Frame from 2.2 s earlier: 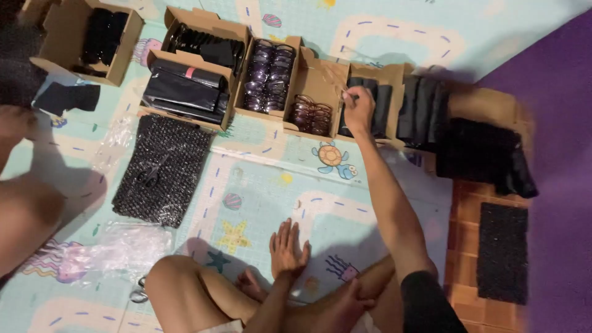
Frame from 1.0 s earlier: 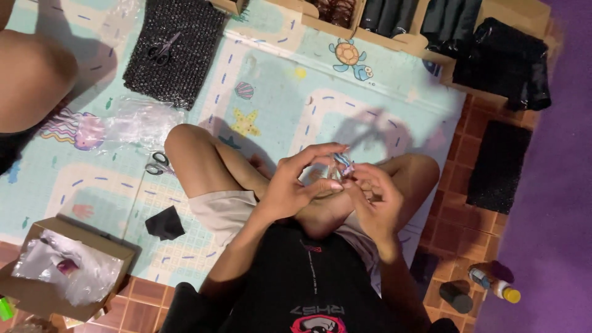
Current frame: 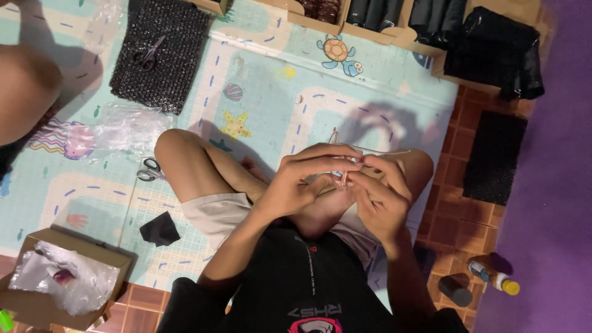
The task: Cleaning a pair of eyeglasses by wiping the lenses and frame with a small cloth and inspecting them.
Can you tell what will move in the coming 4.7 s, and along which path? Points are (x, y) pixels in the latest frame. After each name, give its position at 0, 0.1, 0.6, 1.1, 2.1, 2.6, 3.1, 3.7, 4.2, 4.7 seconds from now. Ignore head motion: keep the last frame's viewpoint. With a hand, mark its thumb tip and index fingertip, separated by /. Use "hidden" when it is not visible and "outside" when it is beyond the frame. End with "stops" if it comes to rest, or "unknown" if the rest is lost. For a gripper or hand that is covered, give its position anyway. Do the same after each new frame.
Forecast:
clear pink-framed eyeglasses: (343, 170) (341, 171) (335, 172) (333, 171) (320, 199) (319, 201) (322, 187) (322, 176) (334, 191) (340, 196)
left hand: (350, 180)/(362, 168) (348, 179)/(357, 163) (342, 178)/(349, 158) (340, 174)/(347, 154) (337, 191)/(344, 160) (336, 192)/(345, 161) (329, 160)/(346, 157) (324, 159)/(342, 167) (333, 159)/(348, 145) (336, 165)/(345, 145)
right hand: (356, 173)/(348, 174) (347, 172)/(346, 170) (340, 170)/(342, 169) (339, 168)/(340, 168) (355, 174)/(353, 164) (365, 162)/(358, 166) (383, 152)/(400, 148) (361, 159)/(363, 153) (359, 161)/(359, 153) (361, 172)/(359, 156)

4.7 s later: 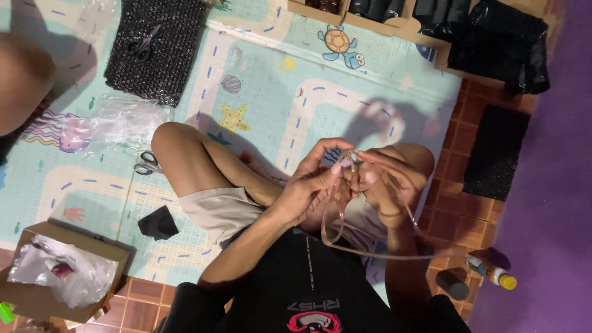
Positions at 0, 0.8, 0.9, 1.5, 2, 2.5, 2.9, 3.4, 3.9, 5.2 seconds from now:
clear pink-framed eyeglasses: (340, 194) (344, 200) (342, 200) (327, 194) (331, 165) (335, 144) (346, 137) (341, 141) (363, 156) (359, 180)
left hand: (337, 162)/(347, 142) (346, 167)/(358, 145) (340, 167)/(350, 147) (340, 165)/(354, 152) (325, 147)/(324, 119) (339, 165)/(317, 103) (345, 184)/(344, 122) (347, 189)/(347, 137) (360, 204)/(363, 154) (358, 182)/(359, 176)
right hand: (362, 170)/(361, 153) (343, 201)/(356, 166) (343, 188)/(357, 162) (345, 178)/(354, 158) (370, 149)/(366, 139) (361, 176)/(358, 172) (362, 188)/(354, 178) (379, 187)/(371, 183) (364, 183)/(362, 180) (369, 172)/(356, 169)

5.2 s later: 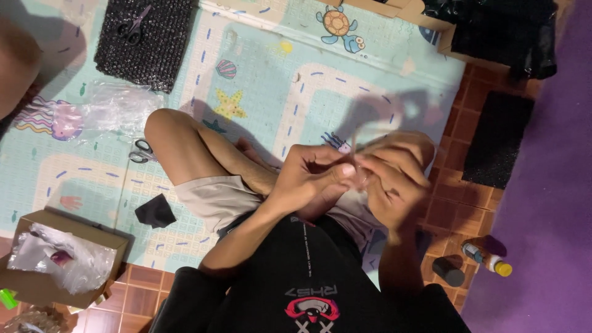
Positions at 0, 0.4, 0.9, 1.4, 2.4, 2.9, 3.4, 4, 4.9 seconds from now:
clear pink-framed eyeglasses: (357, 168) (349, 183) (350, 179) (350, 180) (324, 187) (318, 188) (336, 172) (352, 152) (351, 170)
left hand: (356, 170)/(358, 164) (359, 207)/(363, 150) (341, 193)/(358, 160) (341, 191)/(357, 160) (332, 169)/(345, 142) (325, 168)/(345, 144) (294, 141)/(345, 143) (323, 189)/(327, 135) (327, 187)/(326, 134)
right hand: (368, 160)/(354, 157) (358, 175)/(363, 164) (355, 181)/(362, 174) (354, 183)/(361, 176) (330, 182)/(330, 178) (381, 170)/(370, 158) (398, 158)/(389, 157) (420, 156)/(402, 154) (419, 140)/(391, 134)

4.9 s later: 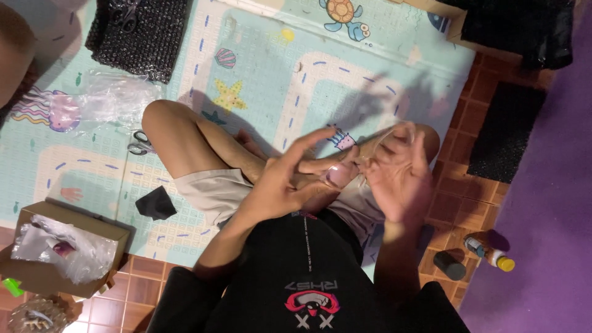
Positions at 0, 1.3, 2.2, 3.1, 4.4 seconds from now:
clear pink-framed eyeglasses: (356, 165) (351, 154) (332, 154) (326, 163) (347, 133)
small black cleaning cloth: (155, 203) (155, 203) (155, 203) (155, 203) (315, 138)
left hand: (331, 182)/(331, 128) (299, 158)/(293, 115) (314, 154)/(302, 118) (309, 177)/(304, 166) (294, 124)/(304, 126)
right hand: (427, 134)/(399, 127) (403, 135)/(392, 125) (355, 148)/(357, 140) (347, 152)/(348, 142) (349, 159)/(349, 152)

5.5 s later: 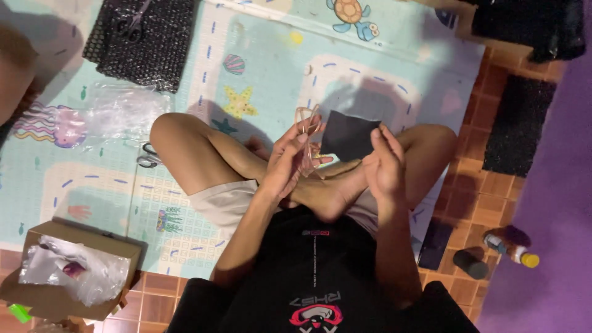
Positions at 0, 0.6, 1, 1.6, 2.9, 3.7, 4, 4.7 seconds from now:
clear pink-framed eyeglasses: (307, 141) (302, 136) (321, 125) (331, 126) (334, 145) (342, 153) (348, 159) (325, 152)
small black cleaning cloth: (350, 136) (387, 134) (399, 139) (401, 120) (375, 141) (401, 162) (392, 178) (357, 187)
left hand: (306, 135)/(317, 117) (319, 133)/(329, 119) (341, 131)/(318, 103) (332, 146)/(331, 129) (338, 159)/(339, 126) (346, 165)/(350, 125) (348, 167)/(360, 140) (350, 183)/(367, 167)
right hand: (379, 135)/(378, 128) (412, 121)/(399, 128) (424, 121)/(407, 142) (406, 121)/(400, 119) (367, 138)/(367, 127) (379, 150)/(381, 146) (452, 176)/(376, 160) (355, 176)/(381, 156)

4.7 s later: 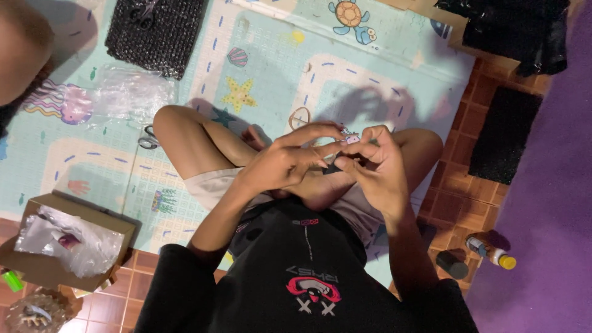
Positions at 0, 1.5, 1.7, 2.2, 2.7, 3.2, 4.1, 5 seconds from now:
clear pink-framed eyeglasses: (310, 134) (322, 166) (318, 166) (304, 157) (294, 175) (295, 169) (289, 166) (285, 168)
small black cleaning cloth: (335, 166) (364, 186) (356, 190) (360, 185) (385, 193) (409, 154) (320, 190) (360, 182)
left hand: (329, 161)/(344, 146) (320, 182)/(323, 163) (325, 180)/(330, 176) (306, 196)/(329, 182) (288, 187)/(306, 181) (297, 175)/(307, 154) (312, 185)/(324, 167) (274, 175)/(292, 175)
right hand: (337, 160)/(361, 143) (355, 180)/(365, 173) (348, 176)/(364, 177) (332, 184)/(357, 194) (369, 191)/(404, 202) (417, 168)/(428, 140) (320, 178)/(316, 173) (362, 172)/(357, 174)

